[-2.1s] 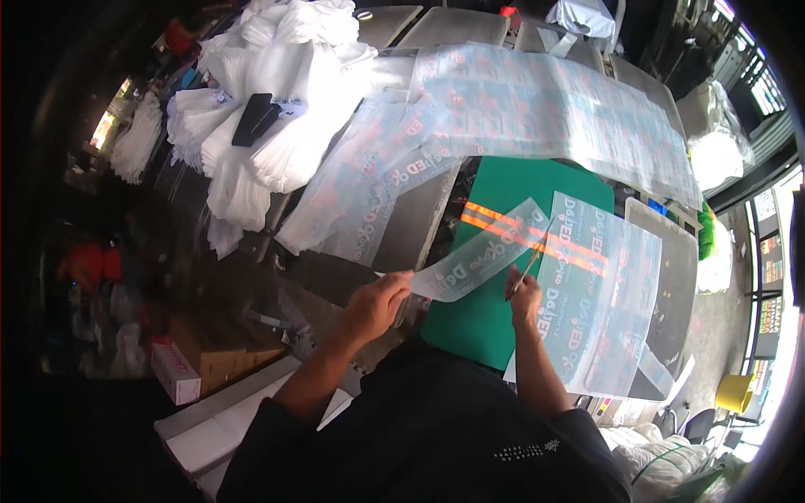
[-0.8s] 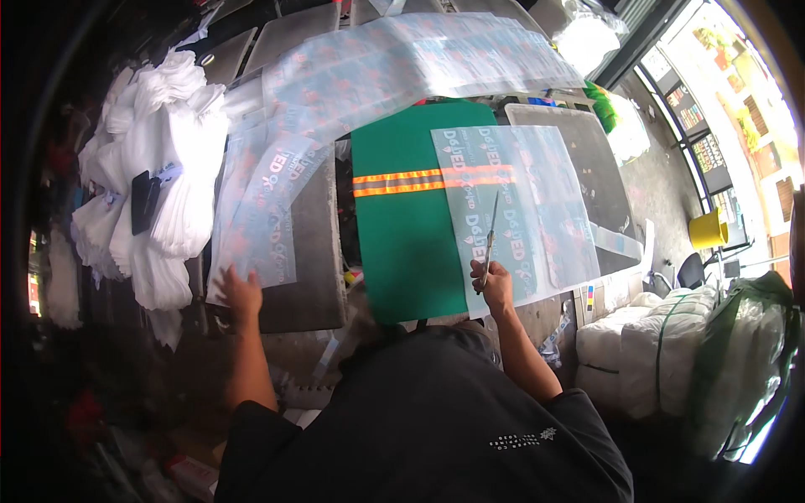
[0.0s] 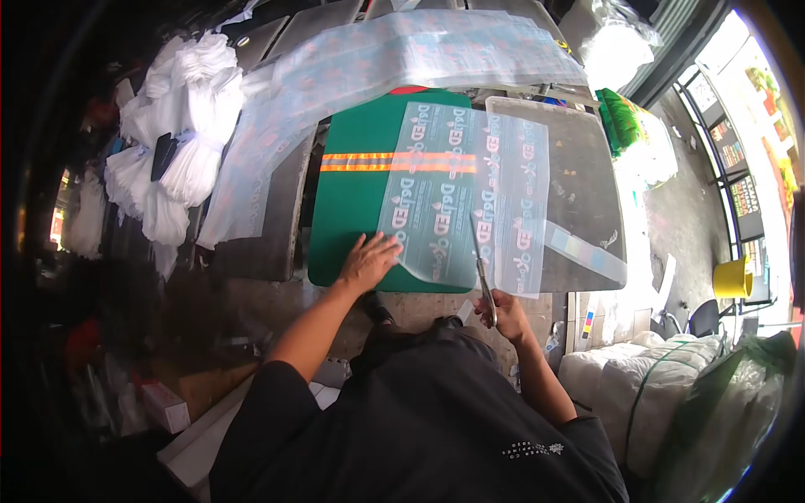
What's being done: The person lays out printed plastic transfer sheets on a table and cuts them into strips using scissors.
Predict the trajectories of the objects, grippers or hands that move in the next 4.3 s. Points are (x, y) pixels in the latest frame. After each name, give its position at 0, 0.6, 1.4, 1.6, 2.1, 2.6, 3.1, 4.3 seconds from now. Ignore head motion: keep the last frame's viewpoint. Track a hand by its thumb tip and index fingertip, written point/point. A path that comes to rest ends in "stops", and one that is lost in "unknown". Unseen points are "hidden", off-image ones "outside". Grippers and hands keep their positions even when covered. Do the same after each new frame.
metal scissors: (483, 277) (422, 302) (386, 276) (383, 273) (383, 255) (384, 247) (386, 240) (391, 214)
printed plastic transfer sheet: (468, 195) (463, 186) (461, 182) (454, 185) (443, 191) (440, 194) stops
left hand: (394, 259)/(399, 245) (380, 242)/(386, 222) (387, 242)/(391, 238) (381, 244)/(383, 242) (365, 254)/(369, 249) (362, 257)/(364, 251) (362, 257)/(362, 254) (355, 258)/(355, 253)
right hand: (476, 298)/(479, 305) (420, 316)/(421, 329) (373, 286)/(373, 302) (370, 278)/(370, 294) (371, 260)/(370, 276) (372, 252)/(374, 270) (375, 248)/(378, 267) (382, 217)/(385, 239)

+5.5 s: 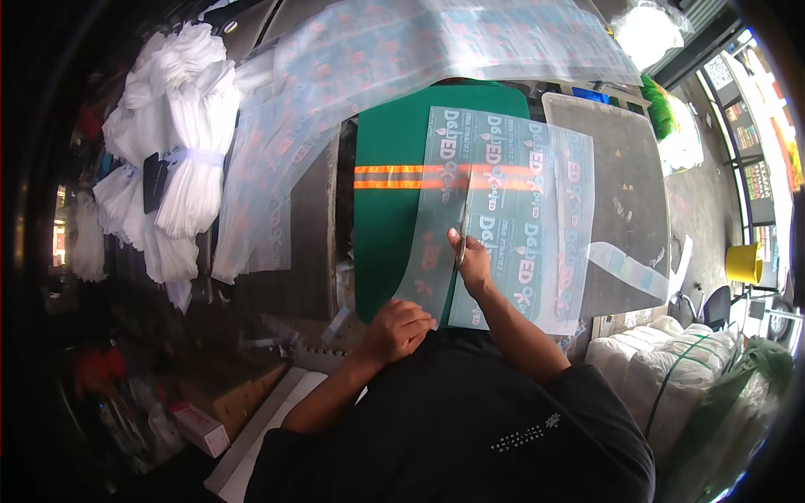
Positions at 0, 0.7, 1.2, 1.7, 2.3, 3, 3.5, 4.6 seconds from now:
metal scissors: (463, 226) (468, 203) (470, 190) (471, 173) (469, 164) (462, 165) (406, 246) (361, 234)
printed plastic transfer sheet: (513, 220) (522, 219) (527, 219) (529, 218) (518, 213) stops
printed plastic strip: (438, 220) (435, 218) (436, 219) (436, 220) (435, 221) (376, 240) (307, 260) (237, 196)
left hand: (425, 325)/(431, 320) (420, 325)/(425, 321) (423, 330)/(427, 325) (421, 333)/(427, 328) (423, 336)/(425, 331) (345, 327)/(345, 322) (262, 325)/(260, 321) (229, 277)/(225, 269)
right hand: (449, 230)/(452, 251) (456, 206)/(461, 227) (460, 186)/(464, 210) (461, 168)/(465, 194) (460, 158)/(463, 183) (439, 177)/(449, 186) (386, 244)/(385, 241) (345, 233)/(345, 237)

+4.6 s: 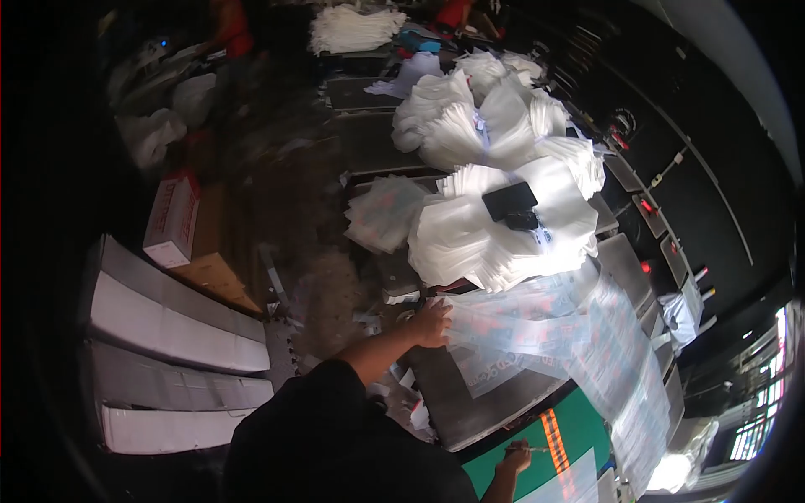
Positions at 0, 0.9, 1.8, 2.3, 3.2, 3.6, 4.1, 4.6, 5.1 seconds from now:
metal scissors: (533, 449) outside outside outside outside outside outside (465, 500) (478, 491)
printed plastic transfer sheet: (569, 484) (569, 484) outside (568, 479) (530, 439) (532, 437) (529, 446) stops
printed plastic strip: (516, 321) (514, 346) stops
left hand: (448, 337)/(449, 325) outside outside (525, 502)/(532, 502) (492, 448)/(490, 431) (488, 465)/(485, 463) (488, 471)/(480, 472) stops
right hand: (526, 436)/(522, 437) outside outside outside (500, 500)/(500, 501) outside outside (456, 502)/outside (473, 493)/(458, 496)

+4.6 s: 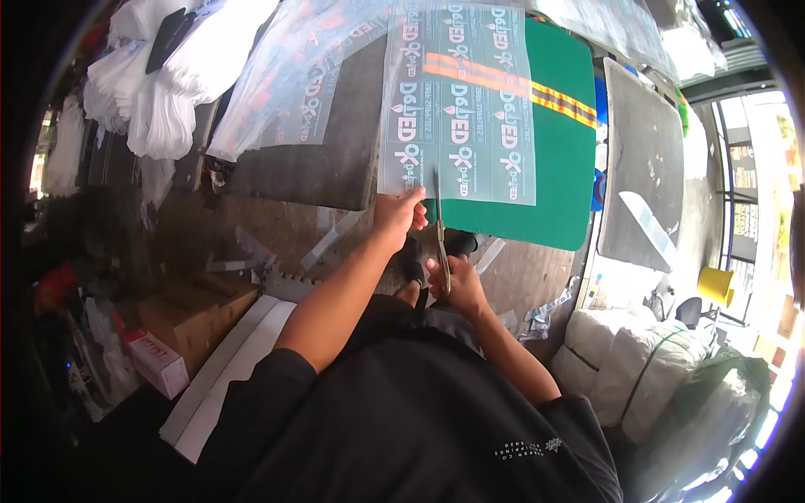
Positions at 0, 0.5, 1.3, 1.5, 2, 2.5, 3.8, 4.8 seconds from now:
metal scissors: (441, 241) (438, 216) (435, 199) (434, 196) (434, 189) (437, 184) (470, 136) (471, 113)
printed plastic transfer sheet: (458, 106) (452, 109) (451, 112) (451, 114) (454, 119) (462, 127) (509, 126) (521, 115)
left hand: (424, 185)/(422, 195) (419, 192)/(417, 201) (414, 205)/(412, 206) (416, 210)/(410, 213) (410, 214)/(410, 213) (412, 230)/(409, 230) (439, 249)/(436, 233) (436, 241)/(434, 246)
right hand: (428, 257)/(433, 272) (428, 227)/(428, 244) (425, 205)/(423, 225) (422, 207)/(424, 224) (421, 199)/(423, 218) (425, 188)/(423, 209) (459, 138)/(459, 166) (458, 109)/(462, 133)

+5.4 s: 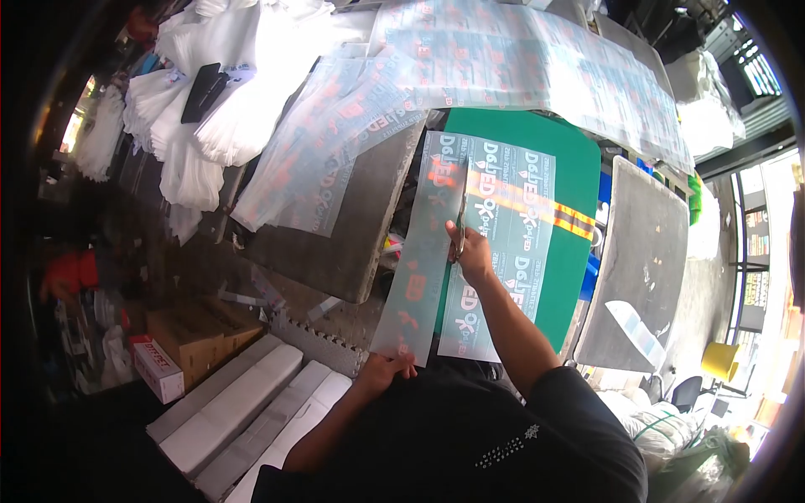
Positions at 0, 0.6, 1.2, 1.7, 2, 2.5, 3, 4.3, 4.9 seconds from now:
metal scissors: (462, 220) (466, 203) (466, 188) (466, 175) (468, 184) (439, 185) (386, 172) (379, 181) (291, 321)
printed plastic transfer sheet: (503, 245) (505, 245) (506, 247) (472, 258) stops
printed plastic strip: (423, 249) (426, 250) (423, 251) (424, 250) (413, 246) (361, 252) (294, 234) (303, 147) (303, 147)
left hand: (410, 350)/(406, 359) (411, 351)/(406, 364) (404, 350)/(401, 360) (399, 352)/(401, 355) (376, 357)/(377, 354) (298, 343)/(299, 334) (229, 307)/(232, 303) (238, 248)/(228, 248) (279, 348)/(293, 361)
right hand: (448, 218)/(450, 241) (455, 199)/(455, 222) (463, 185)/(457, 200) (449, 179)/(447, 184) (449, 184)/(445, 178) (415, 191)/(413, 186) (365, 174)/(367, 179) (363, 193)/(368, 199) (295, 338)/(305, 342)

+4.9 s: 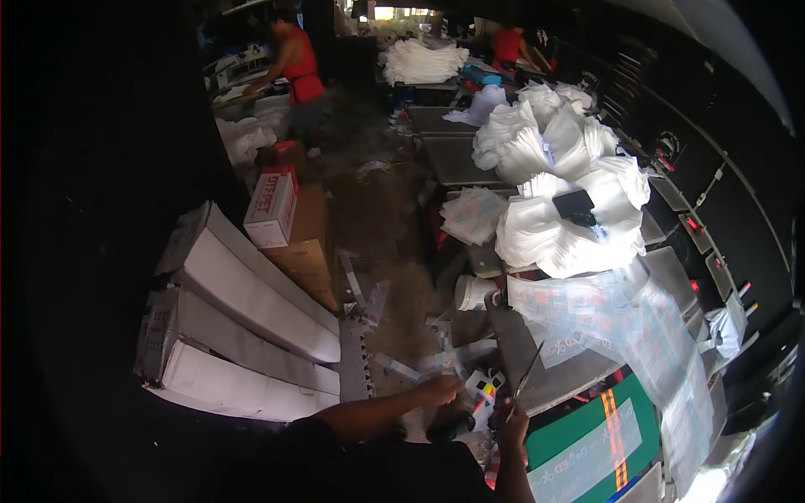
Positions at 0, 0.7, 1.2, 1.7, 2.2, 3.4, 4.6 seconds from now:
metal scissors: (519, 387) (588, 470) outside (591, 496) (540, 501) (542, 478) (564, 466)
printed plastic transfer sheet: (589, 455) (589, 455) (589, 455) (583, 438) stops
left hand: (465, 382)/(448, 396) (507, 429)/(498, 428) (542, 482)/(520, 468) (560, 459)/(554, 460) (557, 451)/(550, 453) (557, 457)/(550, 458) (557, 461)/(552, 460)
right hand: (509, 397)/(502, 404) (569, 480)/(565, 483) outside (581, 500)/outside outside (538, 474)/(524, 479) (560, 463)/(545, 468)

